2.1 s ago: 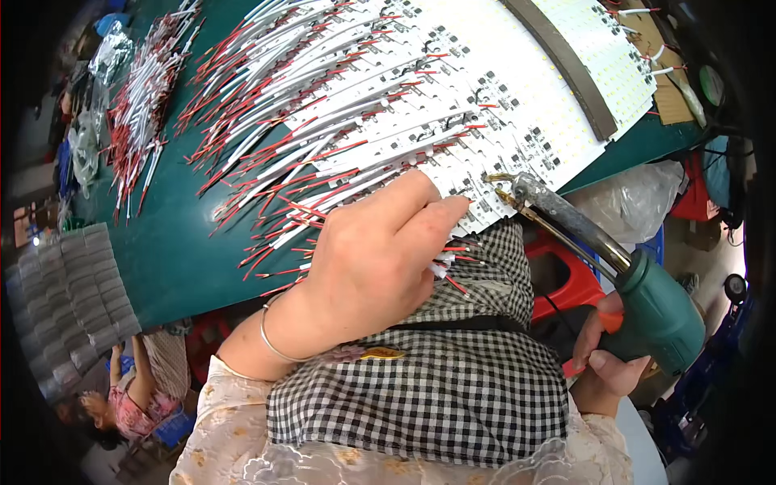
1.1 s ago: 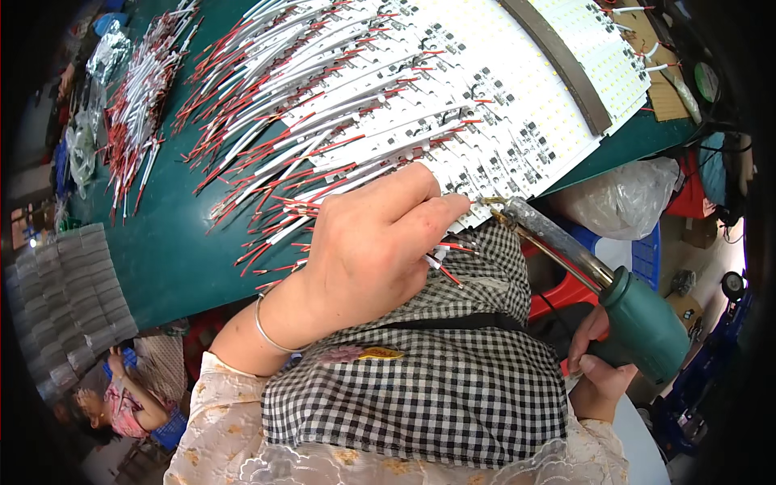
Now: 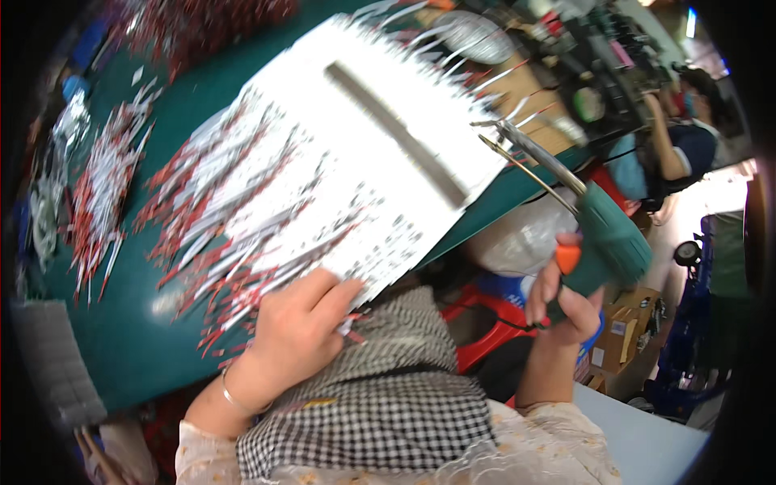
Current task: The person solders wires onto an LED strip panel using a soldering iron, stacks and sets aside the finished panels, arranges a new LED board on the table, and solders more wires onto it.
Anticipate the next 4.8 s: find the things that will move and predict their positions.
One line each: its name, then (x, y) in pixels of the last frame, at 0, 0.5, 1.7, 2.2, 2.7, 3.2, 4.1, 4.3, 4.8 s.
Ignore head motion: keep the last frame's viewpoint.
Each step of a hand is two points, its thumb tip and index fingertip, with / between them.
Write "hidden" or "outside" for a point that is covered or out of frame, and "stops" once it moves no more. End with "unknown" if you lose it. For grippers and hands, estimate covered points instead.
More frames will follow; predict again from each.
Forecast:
green soldering gun: (604, 230) (589, 93) (557, 312) (551, 312) (541, 310) (536, 327) (568, 326) (556, 332) (542, 345)
handful of red-and-white wires: (346, 325) (270, 324) (358, 326) (361, 322) (365, 324) (367, 325) (361, 318) (362, 324) (369, 328)
left hand: (335, 309)/(352, 289) (278, 287)/(285, 260) (340, 307)/(367, 275) (341, 301)/(366, 275) (352, 301)/(360, 275) (341, 305)/(366, 272) (336, 296)/(365, 269) (340, 303)/(372, 278) (349, 308)/(375, 280)
right hand: (569, 294)/(561, 228) (563, 107)/(563, 90) (522, 378)/(516, 320) (514, 382)/(510, 322) (507, 370)/(509, 315) (495, 383)/(504, 334) (528, 380)/(530, 325) (517, 384)/(520, 336) (493, 391)/(508, 348)

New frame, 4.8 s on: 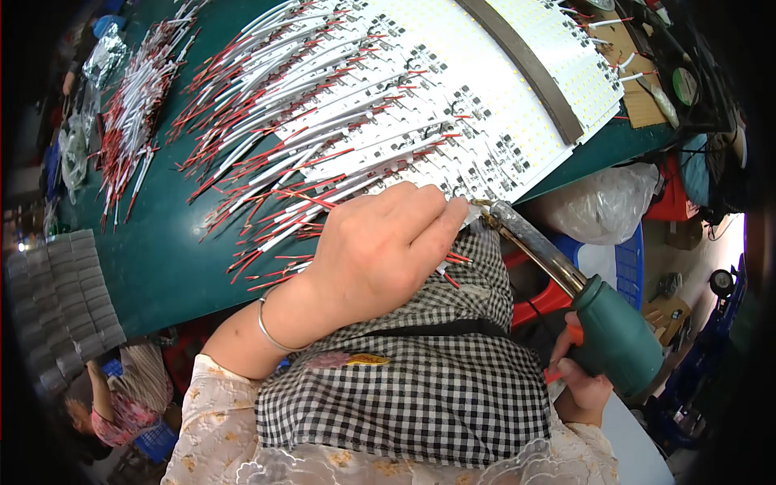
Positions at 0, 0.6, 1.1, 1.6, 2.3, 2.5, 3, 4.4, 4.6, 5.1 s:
green soldering gun: (610, 325) (644, 306) (666, 285) (654, 283) (640, 287) (634, 289) (630, 288) (637, 308) (630, 309) (612, 321)
handful of red-and-white wires: (443, 266) (445, 267) (394, 213) (430, 247) (445, 252) (448, 255) (451, 256) (440, 238) (444, 247) (446, 249)
left hand: (421, 238)/(461, 207) (430, 238)/(459, 206) (418, 197)/(417, 168) (415, 210)/(456, 178) (414, 219)/(461, 190) (416, 220)/(463, 188) (420, 220)/(460, 189) (413, 213)/(471, 194) (414, 221)/(469, 198) (419, 218)/(470, 194)
right hand: (550, 363)/(576, 318) (587, 361)/(598, 296) (604, 347)/(615, 275) (597, 342)/(609, 276) (584, 349)/(596, 286) (583, 340)/(592, 284) (578, 336)/(590, 289) (584, 358)/(594, 303) (578, 352)/(590, 309) (558, 356)/(586, 301)

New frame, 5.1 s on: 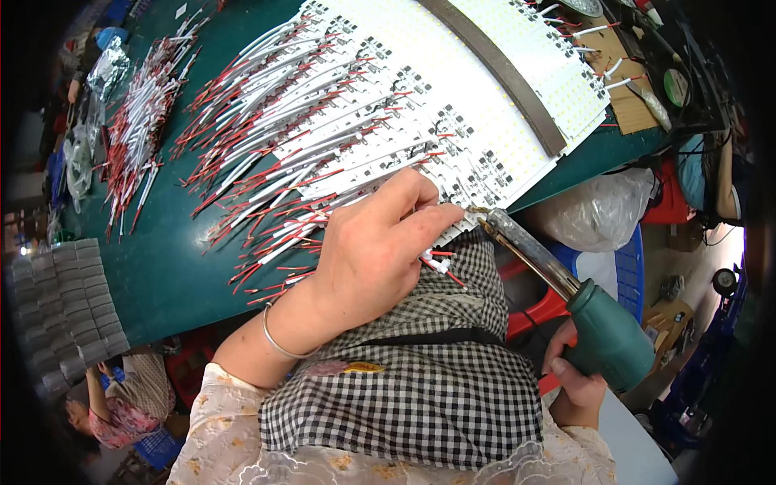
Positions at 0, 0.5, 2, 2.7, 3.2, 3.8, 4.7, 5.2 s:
green soldering gun: (604, 327) (641, 299) (631, 295) (620, 296) (648, 286) (635, 316) (652, 302) (658, 288)
handful of red-and-white wires: (435, 262) (436, 262) (434, 246) (437, 249) (439, 249) (441, 237) (450, 249) (413, 199)
left hand: (410, 233)/(456, 210) (410, 235)/(456, 212) (405, 226)/(463, 192) (408, 227)/(464, 192) (420, 224)/(457, 197) (411, 219)/(468, 203) (418, 224)/(468, 204) (404, 199)/(438, 140)
right hand: (550, 363)/(577, 309) (584, 353)/(596, 292) (576, 348)/(586, 296) (568, 339)/(582, 310) (594, 340)/(603, 277) (579, 365)/(589, 318) (597, 356)/(606, 292) (603, 344)/(610, 276)

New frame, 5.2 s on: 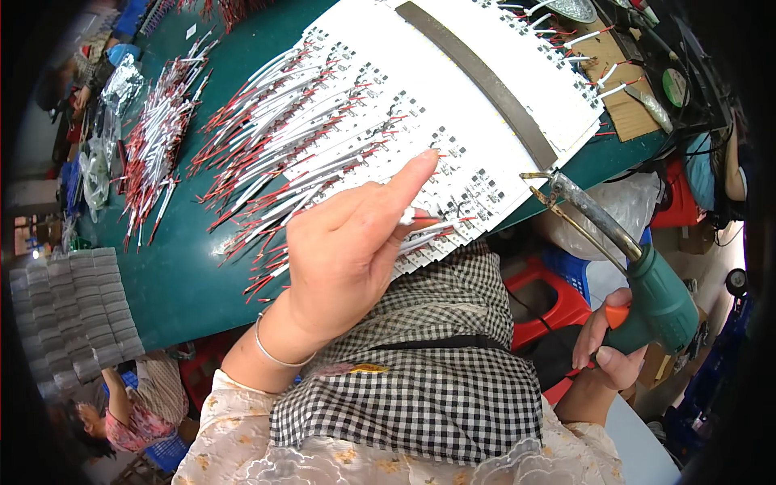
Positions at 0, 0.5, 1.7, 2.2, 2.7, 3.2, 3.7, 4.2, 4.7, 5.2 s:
green soldering gun: (658, 295) (651, 293) (633, 292) (626, 289) (647, 289) (645, 314) (624, 314) (657, 293) (634, 316) (630, 313)
handful of red-and-white wires: (407, 217) (451, 237) (461, 237) (462, 242) (462, 241) (466, 235) (469, 243) (471, 243) (473, 245) (475, 248)
left hand: (400, 217)/(427, 162) (416, 224)/(472, 204) (419, 221)/(466, 193) (418, 225)/(470, 192) (416, 224)/(468, 193) (421, 219)/(473, 204) (436, 223)/(473, 204) (446, 228)/(467, 205) (450, 228)/(469, 205) (453, 229)/(471, 205)
right hand: (602, 353)/(610, 284) (596, 348)/(608, 285) (584, 341)/(593, 288) (577, 335)/(591, 299) (594, 347)/(602, 285) (591, 363)/(599, 311) (573, 352)/(585, 314) (611, 349)/(619, 279) (591, 362)/(598, 310) (573, 366)/(590, 303)

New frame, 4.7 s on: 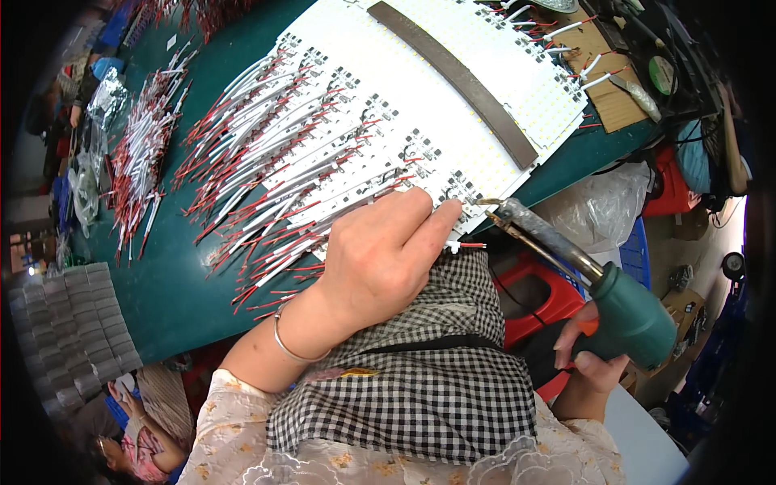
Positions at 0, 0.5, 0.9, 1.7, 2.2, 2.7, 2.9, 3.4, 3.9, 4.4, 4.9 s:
green soldering gun: (627, 310) (622, 308) (646, 291) (722, 146) (644, 57) (634, 74) stops
flat dark metal bar: (461, 78) (461, 78) (461, 78) (461, 78) (461, 78) (461, 78) (461, 78) (507, 54) (603, 196) (595, 195) (591, 157)
stack of white LED panels with wires: (421, 105) (421, 105) (421, 105) (421, 105) (421, 105) (421, 105) (421, 105) (421, 105) (421, 105) (421, 105) (399, 111)
handful of red-and-white wires: (453, 246) (456, 250) (454, 250) (425, 237) (372, 255) (315, 274) (174, 225) (164, 234) (152, 149) hidden hidden
left hand: (430, 230)/(448, 206) (433, 231)/(450, 205) (414, 234)/(453, 203) (416, 214)/(414, 216) (394, 237)/(409, 212) (290, 267)/(309, 227) (168, 232)/(166, 210) (159, 249)/(149, 235) (163, 150)/(159, 129) (190, 147)/(186, 127) (294, 37)/(273, 31)
right hand: (584, 358)/(589, 305) (565, 363)/(581, 299) (596, 351)/(600, 280) (711, 159)/(697, 131) (638, 52)/(622, 54) (635, 99)/(645, 93) (565, 85)/(574, 68) (555, 142)/(573, 146) (595, 259)/(603, 267) (577, 234)/(597, 242) (530, 192)/(523, 197)

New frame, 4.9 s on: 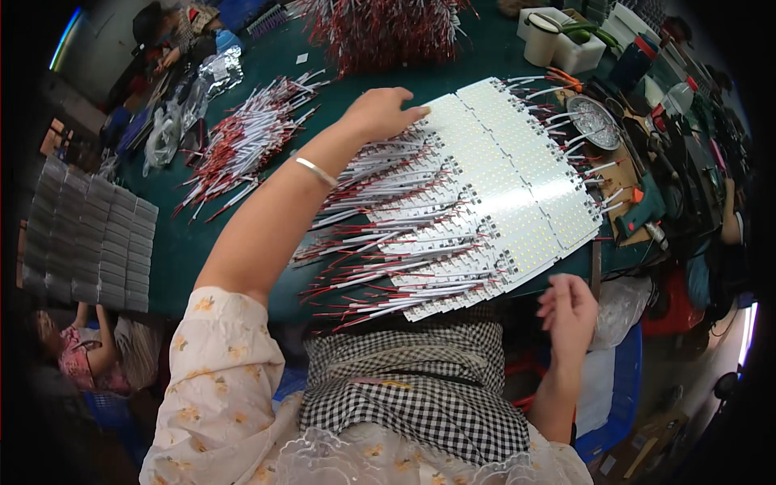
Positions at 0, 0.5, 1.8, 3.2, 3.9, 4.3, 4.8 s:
stack of white LED panels with wires: (485, 196) (494, 201) (537, 66) (457, 50) (424, 65) (446, 79) outside
left hand: (424, 112)/(406, 97) (436, 135)/(410, 111) (465, 31)/outside outside outside (499, 288)/(497, 261) outside
right hand: (556, 278)/(549, 282) (524, 272)/(532, 267) (395, 272)/(388, 248) (484, 45)/outside (508, 39)/outside (503, 49)/outside unknown

